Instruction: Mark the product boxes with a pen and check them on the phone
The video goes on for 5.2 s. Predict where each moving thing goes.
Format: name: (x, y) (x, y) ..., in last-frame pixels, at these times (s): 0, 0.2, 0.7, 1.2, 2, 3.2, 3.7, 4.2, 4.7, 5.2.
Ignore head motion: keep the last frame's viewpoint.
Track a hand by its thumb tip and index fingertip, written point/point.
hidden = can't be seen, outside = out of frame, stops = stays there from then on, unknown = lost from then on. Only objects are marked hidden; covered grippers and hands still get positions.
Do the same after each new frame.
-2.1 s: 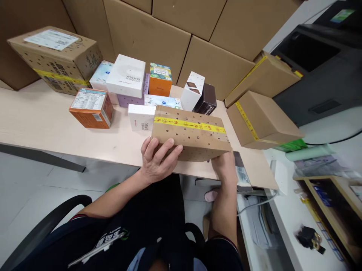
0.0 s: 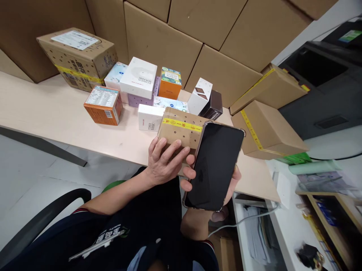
small dotted cardboard box with yellow tape: (186, 131) (185, 131) (184, 130) (184, 131) (184, 131) (191, 133) (196, 137) (199, 137) (194, 136) (217, 140)
smartphone in clear case: (214, 166) (211, 164) (209, 161) (209, 160) (210, 160) (225, 168) (234, 170) (238, 171) (244, 179) (244, 179)
right hand: (236, 161)/(199, 153) (232, 160)/(194, 154) (229, 156)/(196, 149) (224, 153)/(194, 148) (227, 157)/(193, 141) (248, 164)/(217, 147) unknown

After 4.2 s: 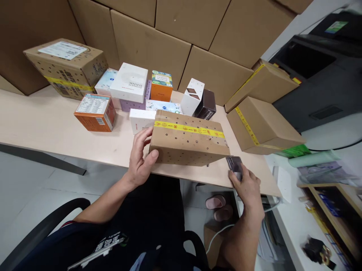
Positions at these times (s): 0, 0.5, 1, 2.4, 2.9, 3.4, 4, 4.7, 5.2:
small dotted cardboard box with yellow tape: (189, 139) (187, 138) (211, 140) (240, 118) stops
smartphone in clear case: (237, 169) (245, 176) stops
dark brown printed product box: (206, 105) (206, 105) hidden (202, 106) (214, 122) (186, 152) (186, 152) (189, 148) (187, 142)
left hand: (156, 153)/(152, 128) (151, 150)/(148, 129) (139, 157)/(142, 134) (167, 155)/(169, 147) (166, 154)/(168, 147) (160, 148)/(165, 140) (161, 152)/(163, 143) (152, 150)/(162, 139) (169, 151)/(163, 130)
right hand: (230, 171)/(240, 164) (206, 159)/(217, 122) (238, 184)/(263, 145) (204, 111)/(219, 101) (230, 136)/(238, 130) (207, 151)/(205, 148) (187, 182)/(196, 167) (200, 166)/(202, 157) (194, 161)/(198, 150)

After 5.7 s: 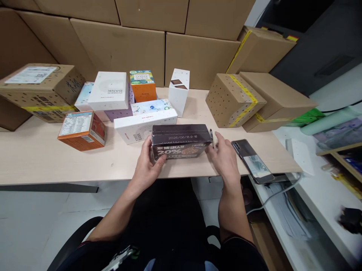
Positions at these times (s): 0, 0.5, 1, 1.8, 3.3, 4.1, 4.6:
smartphone in clear case: (253, 161) (253, 161) (253, 161) (253, 161) (253, 161) (246, 156) (263, 176)
black and grey pen: (212, 139) (229, 143) (239, 132) (230, 124) hidden hidden (202, 155)
right hand: (210, 143)/(214, 134) (230, 145)/(229, 140) (230, 124)/(228, 118) (207, 120)/(202, 130) (208, 145)/(198, 136) (239, 159)/(252, 149) (273, 179)/(254, 159)

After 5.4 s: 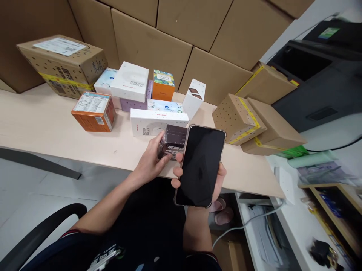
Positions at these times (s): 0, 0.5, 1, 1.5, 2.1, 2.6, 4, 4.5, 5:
smartphone in clear case: (200, 166) (204, 163) (203, 163) (232, 173) (234, 167) (231, 164) (247, 174) stops
dark brown printed product box: (175, 142) (176, 143) (177, 143) (189, 144) (189, 144) (189, 145) (216, 117) (220, 119) (220, 119)
long flat white power bank box: (157, 122) (157, 122) (157, 122) (157, 122) (157, 122) (157, 122) (157, 122) (164, 129) (177, 148)
left hand: (171, 155)/(166, 131) (171, 154)/(167, 132) (170, 155)/(166, 130) (171, 155)/(166, 131) (171, 155)/(166, 130) (170, 155)/(166, 130) (155, 149)/(151, 134) (151, 135)/(145, 120) (157, 142)/(148, 124)
right hand: (219, 158)/(187, 149) (223, 158)/(188, 151) (222, 156)/(190, 142) (250, 172)/(224, 148) (229, 171)/(245, 160) (224, 164)/(234, 150) (218, 126)/(230, 117) (204, 150)/(208, 142) (206, 154)/(204, 148)

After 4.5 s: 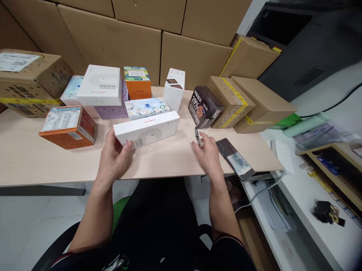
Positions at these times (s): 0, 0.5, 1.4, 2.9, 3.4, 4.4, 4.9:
black and grey pen: (198, 138) (198, 138) (198, 138) (200, 138) (218, 137) (225, 147) (213, 146)
long flat white power bank box: (147, 130) (166, 147) (169, 145) (168, 150) (166, 149) stops
left hand: (134, 140)/(125, 125) (143, 145)/(131, 129) (145, 158)/(140, 135) (141, 157)/(144, 146) (178, 165)/(181, 158) (174, 163)/(182, 156) (176, 163)/(184, 156)
right hand: (195, 142)/(198, 132) (199, 145)/(196, 139) (200, 158)/(201, 143) (197, 143)/(202, 140) (212, 138)/(213, 143) (224, 140)/(212, 140) (195, 143)/(193, 146)

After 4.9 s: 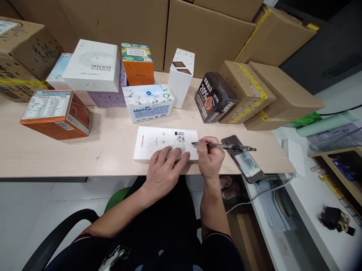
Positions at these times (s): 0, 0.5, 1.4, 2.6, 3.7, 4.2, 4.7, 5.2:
smartphone in clear case: (244, 160) (244, 160) (244, 160) (247, 175) (192, 179) (195, 175) (246, 162) (242, 145)
black and grey pen: (223, 146) (218, 144) (197, 129) (185, 128) stops
left hand: (177, 161)/(187, 153) (177, 161)/(187, 154) (176, 161)/(186, 153) (175, 161)/(186, 153) (180, 164)/(181, 158) (179, 164)/(184, 155) stops
right hand: (201, 140)/(198, 143) (197, 140)/(196, 143) (198, 137)/(200, 140) (261, 174)/(231, 158) (205, 162)/(183, 160) (206, 160)/(184, 150) (254, 155)/(241, 144) (239, 149)/(249, 139)

